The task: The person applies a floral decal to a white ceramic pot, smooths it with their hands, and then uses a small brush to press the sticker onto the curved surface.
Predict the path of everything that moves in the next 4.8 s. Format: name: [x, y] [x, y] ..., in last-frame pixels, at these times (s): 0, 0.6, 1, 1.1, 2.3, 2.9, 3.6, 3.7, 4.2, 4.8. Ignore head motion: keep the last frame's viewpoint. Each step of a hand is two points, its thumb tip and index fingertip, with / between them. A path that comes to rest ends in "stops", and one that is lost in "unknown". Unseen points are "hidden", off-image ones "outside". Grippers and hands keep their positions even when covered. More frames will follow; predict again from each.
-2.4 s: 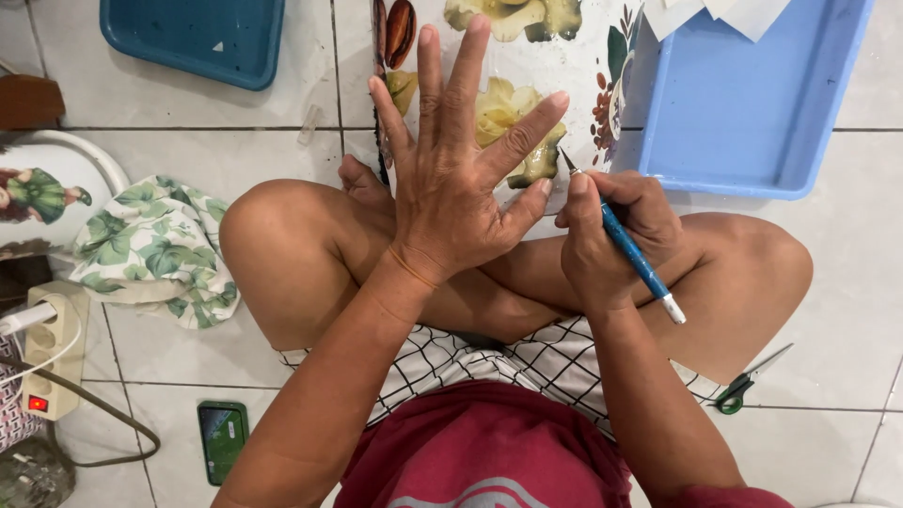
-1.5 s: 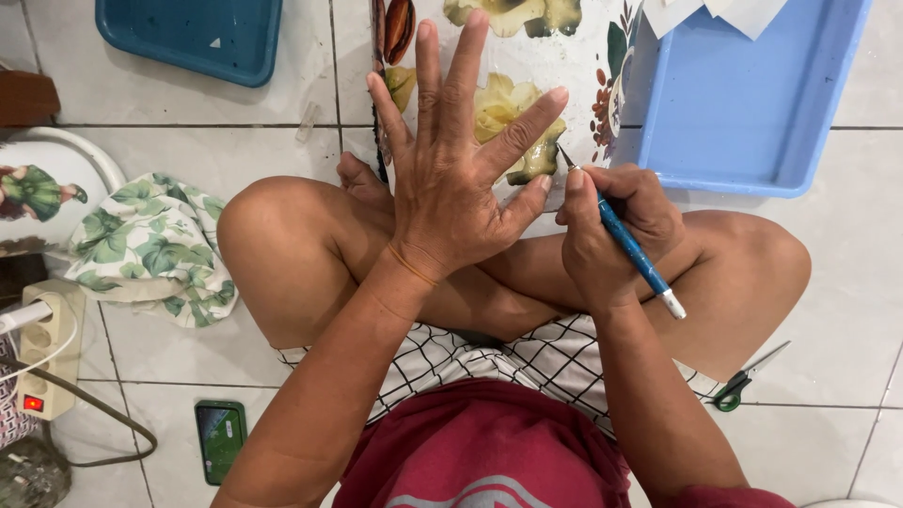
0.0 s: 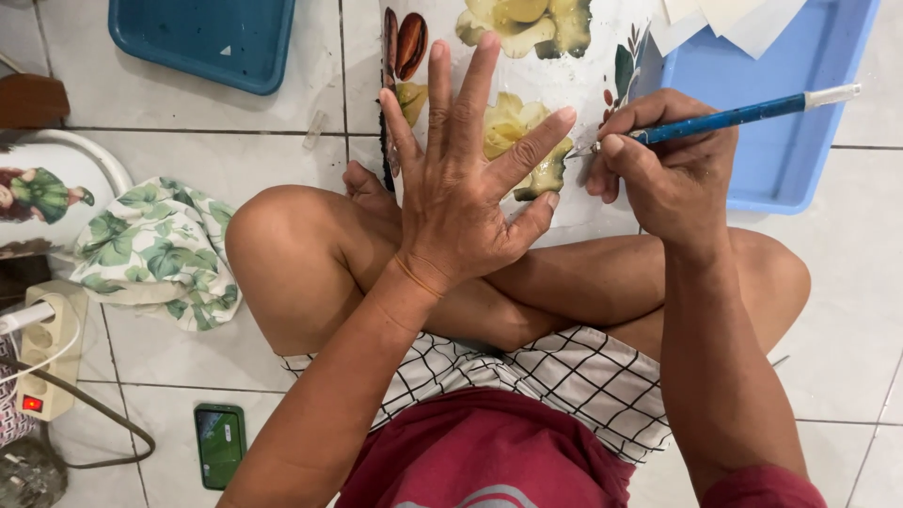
blue craft knife: [720, 120] [719, 113] [707, 86] [707, 85] [716, 75] [722, 78] [684, 181] stops
left hand: [559, 190]/[576, 114] [559, 191]/[574, 115] [556, 195]/[575, 118] [556, 195]/[575, 118] [558, 195]/[576, 117] [561, 191]/[577, 116] [561, 191]/[566, 101] stops
right hand: [605, 130]/[609, 136] [597, 131]/[606, 137] [600, 133]/[602, 129] [600, 130]/[603, 129] [605, 116]/[609, 123] [614, 110]/[621, 114] [604, 143]/[608, 150] [604, 140]/[607, 148] [602, 139]/[606, 146] [607, 140]/[611, 153]

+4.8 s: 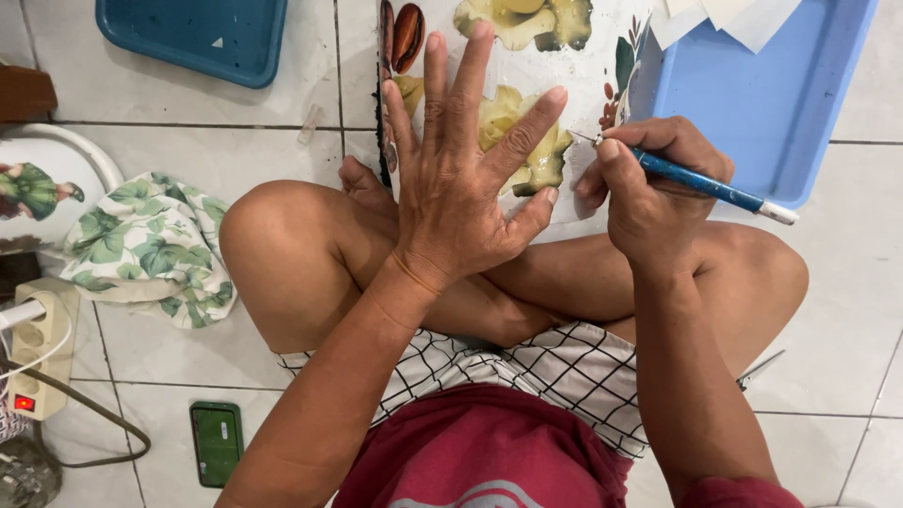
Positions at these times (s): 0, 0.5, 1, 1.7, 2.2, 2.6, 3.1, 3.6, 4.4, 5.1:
blue craft knife: [686, 176] [682, 189] [682, 199] [651, 238] [706, 215] [676, 171] [693, 79] [689, 53] [696, 55] [700, 89]
white pot with floral decals: [515, 85] [515, 83] [516, 82] [516, 82] [515, 78] [509, 68] stops
left hand: [560, 183]/[565, 92] [560, 185]/[565, 92] [560, 181]/[567, 91] [563, 181]/[564, 90] [564, 187]/[558, 82] [558, 189]/[513, 73] stops
right hand: [606, 134]/[609, 148] [611, 138]/[612, 153] [616, 144]/[611, 160] [610, 167]/[605, 188] [644, 144]/[645, 149] [593, 115]/[605, 117] [562, 94]/[571, 95] [563, 87]/[568, 83] [570, 88]/[574, 84] [573, 85]/[583, 97]

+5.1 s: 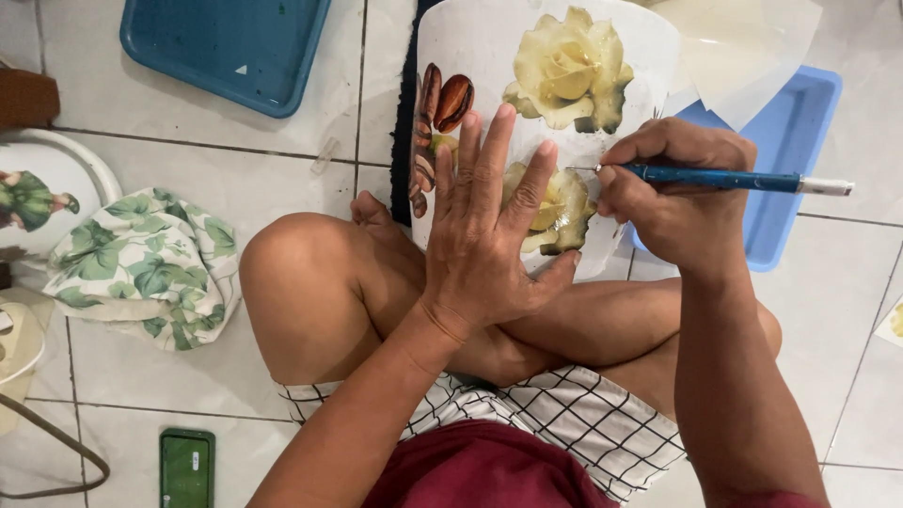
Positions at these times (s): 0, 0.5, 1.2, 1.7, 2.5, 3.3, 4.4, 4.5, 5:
blue craft knife: [713, 178] [712, 188] [702, 215] [687, 236] [680, 256] [677, 264] [651, 291] [652, 292] [645, 294]
right hand: [599, 159]/[607, 170] [603, 159]/[613, 171] [612, 171]/[616, 183] [615, 180]/[622, 188] [622, 193]/[625, 202] [625, 204]/[628, 211] [618, 226]/[619, 234] stops

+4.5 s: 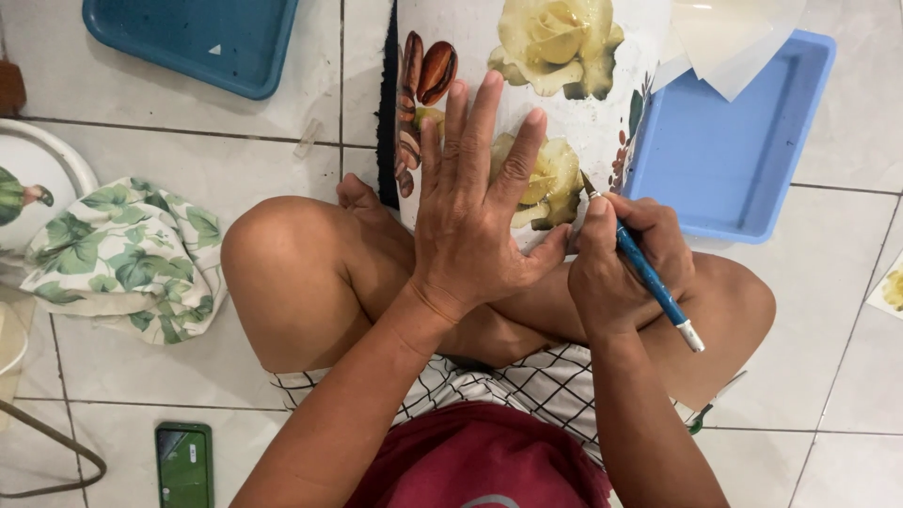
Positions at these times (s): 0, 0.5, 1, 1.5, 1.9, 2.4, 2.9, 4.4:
blue craft knife: [645, 267] [637, 268] [771, 86] outside [812, 63] [741, 242] [769, 271] [639, 250]
white pot with floral decals: [519, 119] [523, 108] [507, 114] [514, 115] [537, 112] [557, 128] [566, 121] hidden
left hand: [572, 218]/[539, 113] [570, 221]/[538, 114] [499, 245]/[420, 151] [372, 214]/[390, 173] [341, 135]/[390, 123] [370, 16]/[429, 51] [512, 119]/outside unknown
right hand: [609, 200]/[611, 209] [605, 201]/[607, 209] [757, 3]/outside outside outside/[709, 1] [756, 177]/[720, 157] [789, 221]/[778, 173] [586, 185]/[598, 184]

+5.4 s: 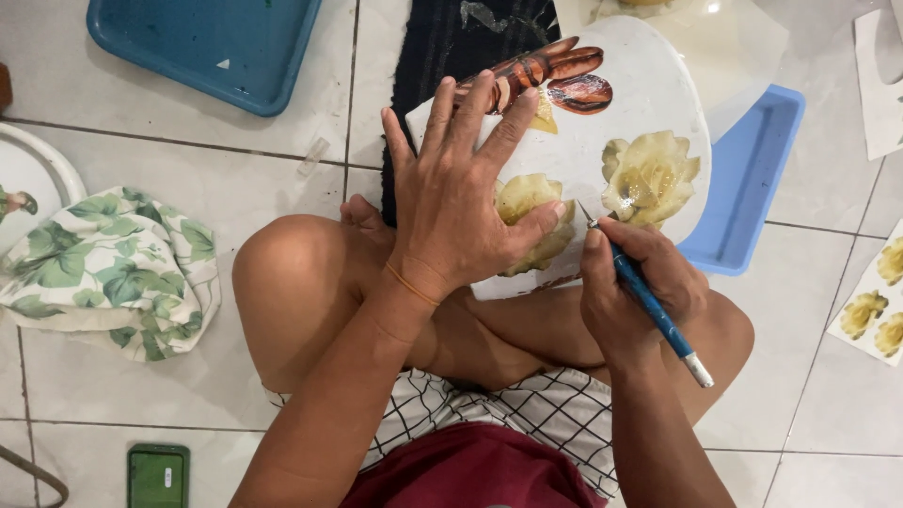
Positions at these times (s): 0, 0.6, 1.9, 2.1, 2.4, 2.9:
blue craft knife: [646, 298] [649, 288] [623, 308] [621, 310] [616, 313] [610, 316]
right hand: [598, 226]/[603, 229] [598, 223]/[605, 223] [596, 237]/[603, 242] [594, 239]/[603, 242] [593, 241]/[602, 244] [593, 246]/[600, 250]

